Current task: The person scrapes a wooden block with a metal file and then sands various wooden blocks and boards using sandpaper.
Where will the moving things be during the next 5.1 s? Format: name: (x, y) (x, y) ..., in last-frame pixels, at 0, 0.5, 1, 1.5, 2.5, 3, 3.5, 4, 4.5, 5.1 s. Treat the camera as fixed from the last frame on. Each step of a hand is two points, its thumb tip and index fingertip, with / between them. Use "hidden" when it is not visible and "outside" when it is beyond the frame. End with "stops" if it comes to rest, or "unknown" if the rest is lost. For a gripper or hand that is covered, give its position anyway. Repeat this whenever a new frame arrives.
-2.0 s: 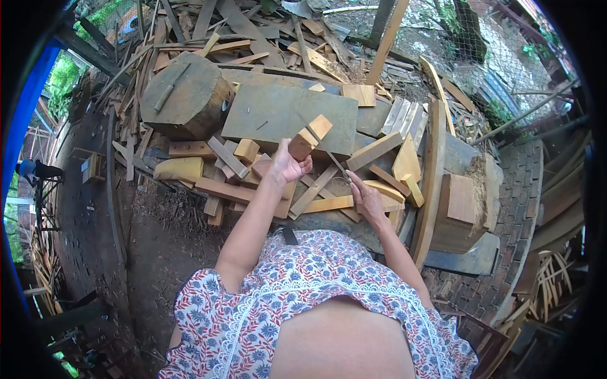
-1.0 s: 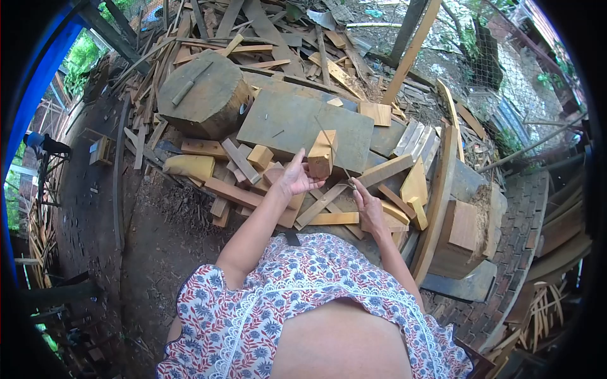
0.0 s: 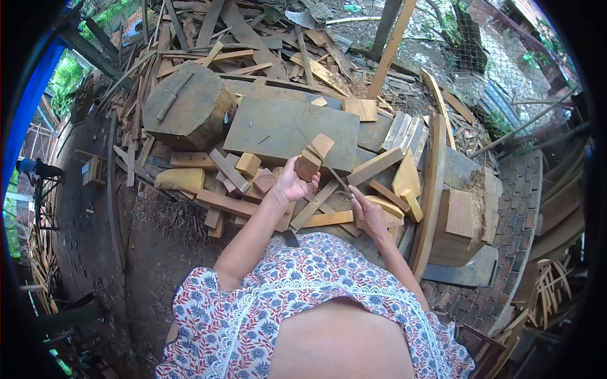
long metal file: (334, 173) (350, 178) (435, 180) (445, 216) (370, 146) (346, 156) (349, 169) (325, 172) (331, 182) (303, 171)
thick golden-brown wooden block: (314, 156) (313, 158) (387, 174) (419, 195) stops
thin grey wooden slat: (230, 171) (230, 171) (230, 171) (230, 171) (230, 171) (224, 165) (276, 115) (315, 147) (309, 147) (293, 142)
left hand: (298, 155)/(317, 165) (299, 155)/(318, 165) (385, 173)/(386, 183) (423, 206)/(411, 193) (247, 197)/(234, 191) (236, 183)/(230, 171) (247, 110)/(251, 105) (310, 144)/(312, 138) (298, 144)/(300, 138) (279, 128)/(278, 127)
right hand: (356, 199)/(356, 185) (360, 197)/(360, 187) (420, 216)/(419, 209) (428, 251)/(421, 257) (362, 195)/(362, 183) (342, 208)/(342, 200) (340, 217)/(349, 207) (344, 220)/(345, 207) (336, 216)/(337, 208) (306, 212)/(308, 201)

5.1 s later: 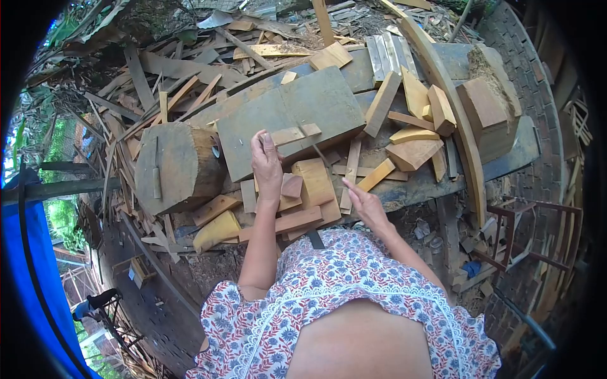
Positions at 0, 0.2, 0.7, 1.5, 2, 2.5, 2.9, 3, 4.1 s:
long metal file: (322, 156) (303, 157) (326, 152) (341, 154) (309, 150) (351, 147) (409, 151) (408, 143) (330, 159)
thin grey wooden slat: (292, 135) (292, 135) (291, 132) (283, 128) (278, 129) (285, 130) (373, 128) (377, 130) (377, 146)
reddish angled wooden block: (291, 186) (291, 186) (291, 186) (291, 186) (291, 186) (291, 186) (291, 186) (291, 186) (304, 169)
left hand: (270, 135)/(268, 133) (267, 136)/(267, 133) (261, 135)/(265, 135) (256, 132)/(257, 138) (248, 131)/(255, 135) (256, 136)/(261, 137) (355, 140)/(354, 139) (362, 143)/(359, 143) (295, 172)/(289, 165)
right hand: (351, 195)/(346, 182) (349, 193)/(343, 177) (355, 187)/(350, 171) (359, 178)/(355, 166) (336, 186)/(331, 170) (365, 171)/(363, 157) (410, 177)/(411, 166) (409, 178)/(411, 167) (356, 198)/(353, 184)

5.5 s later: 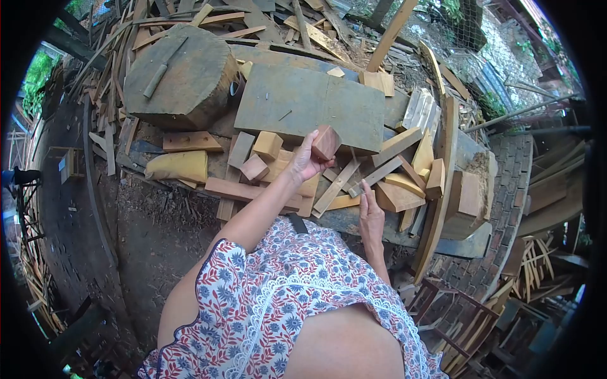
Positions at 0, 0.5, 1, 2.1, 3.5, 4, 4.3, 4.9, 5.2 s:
long metal file: (358, 169) (353, 169) (342, 165) (399, 204) (391, 169) (327, 183) (344, 182) stops
reddish angled wooden block: (325, 143) (320, 138) (332, 137) (352, 78) (356, 137) (282, 149) (270, 161) (348, 211) (368, 226)
left hand: (316, 131)/(328, 138) (310, 133)/(331, 140) (316, 131)/(329, 138) (352, 90)/(354, 72) (357, 130)/(358, 127) (261, 140)/(286, 137) (255, 155)/(271, 148) (300, 199)/(292, 191) (272, 164)/(245, 160)
right hand: (362, 199)/(364, 185) (361, 201)/(364, 185) (352, 209)/(355, 193) (386, 246)/(390, 237) (392, 206)/(391, 197) (352, 218)/(352, 206) (359, 209)/(363, 197) (357, 194)/(341, 197) (378, 210)/(362, 215)

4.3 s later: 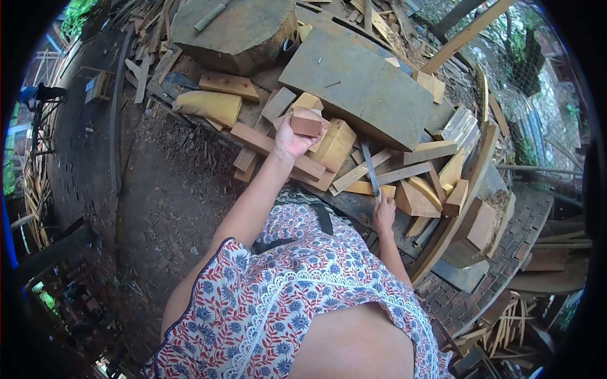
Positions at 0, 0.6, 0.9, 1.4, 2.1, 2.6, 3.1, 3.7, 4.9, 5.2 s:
reddish angled wooden block: (306, 122) (370, 197) (381, 220) (382, 198) (395, 221) (431, 234) (433, 228) stops
small pinkish wooden block: (286, 125) (286, 125) (285, 124) (338, 171) (387, 202) (437, 228) (440, 223) stops
small yellow wooden block: (307, 101) (307, 101) (307, 101) (307, 101) (307, 101) (307, 101) (309, 105) (374, 174) (450, 222) (448, 226)
short grey-brown wooden block: (279, 104) (279, 104) (279, 104) (279, 104) (279, 104) (279, 104) (279, 104) (279, 104) (281, 104) (289, 117)
left hand: (294, 111)/(312, 110) (325, 168)/(320, 159) (307, 126)/(281, 114) (327, 167)/(345, 161) (381, 192)/(379, 191) (399, 199)/(397, 199) (323, 109)/(305, 95) (369, 177)/(365, 162) (285, 117)/(270, 107) (289, 121)/(292, 121)
right hand: (377, 200)/(384, 189) (383, 182)/(366, 180) (396, 206)/(379, 206) (398, 180)/(378, 181) (402, 205)/(392, 204) (437, 226)/(430, 226) (424, 236)/(420, 233) (389, 168)/(372, 165) (451, 220)/(458, 227) (406, 222)/(415, 219)

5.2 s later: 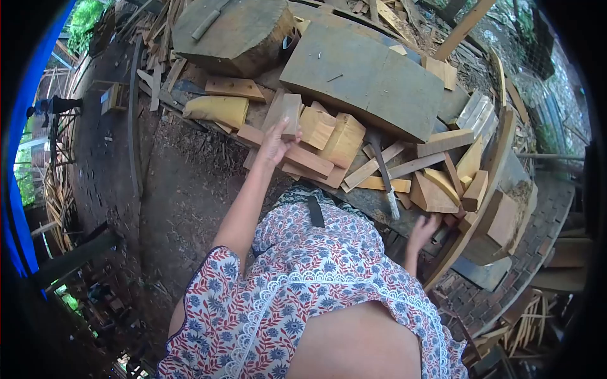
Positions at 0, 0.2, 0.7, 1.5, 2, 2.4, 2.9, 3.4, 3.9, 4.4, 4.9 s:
long metal file: (383, 173) (383, 173) (383, 173) (383, 173) (383, 173) (384, 168) (422, 178) (390, 172) (407, 151) (407, 153) (410, 140)
short grey-brown wooden block: (289, 116) (307, 124) (386, 174) (439, 229) (435, 223) stops
long reddish wooden bar: (287, 153) (287, 153) (287, 153) (287, 153) (286, 148) (307, 158) (388, 154) (388, 149) (392, 148) (394, 148) (391, 141)
left hand: (287, 119)/(293, 119) (296, 120)/(309, 127) (380, 184)/(384, 168) (341, 164)/(335, 159) (298, 144)/(287, 153) (294, 154)/(315, 166) (386, 143)/(396, 158) (386, 140)/(393, 155) (392, 136)/(398, 156) (391, 132)/(401, 155) (390, 128)/(400, 147)
right hand: (422, 218)/(432, 215) (385, 198)/(396, 189) (406, 166)/(393, 162) (453, 229)/(452, 229) (402, 216)/(407, 207) (395, 201)/(399, 194) (436, 231)/(441, 217) (432, 223)/(432, 206) (432, 200)/(436, 184) (433, 200)/(432, 184) (429, 197)/(431, 181)

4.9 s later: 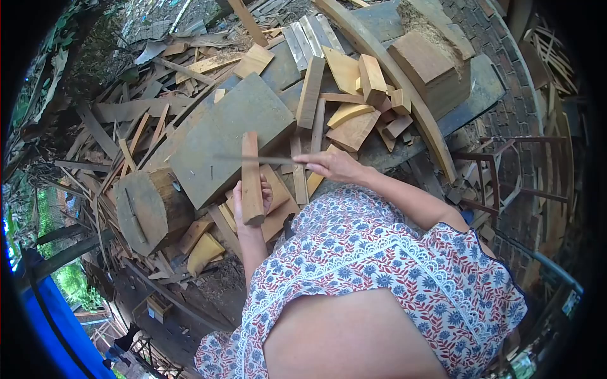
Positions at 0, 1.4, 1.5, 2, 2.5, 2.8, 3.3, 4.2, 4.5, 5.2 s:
long metal file: (258, 159) (263, 174) (280, 142) (258, 192) (268, 182) (306, 146) (298, 153) stops
long reddish wooden bar: (251, 178) (246, 182) (247, 184) (243, 188) (248, 188) (245, 189) (245, 194) (217, 208) (224, 201) (252, 186)
curled maroon sandpaper: (177, 186) (177, 186) (177, 186) (177, 186) (177, 186) (177, 186) (177, 186) (156, 188) (216, 193) (231, 140)
left hand: (237, 178)/(258, 174) (240, 187)/(253, 182) (242, 188)/(257, 186) (229, 193)/(252, 189) (231, 192)/(258, 188) (236, 189)/(259, 186) (249, 196)/(257, 195) (217, 207)/(234, 202) (223, 201)/(236, 195) (242, 191)/(261, 181)
right hand: (310, 167)/(297, 158) (309, 168)/(295, 163) (308, 155)/(299, 149) (311, 185)/(291, 177) (305, 175)/(296, 166) (310, 145)/(309, 135) (278, 150)/(273, 132) (160, 191)/(158, 187) (230, 198)/(222, 201) (251, 143)/(239, 145)

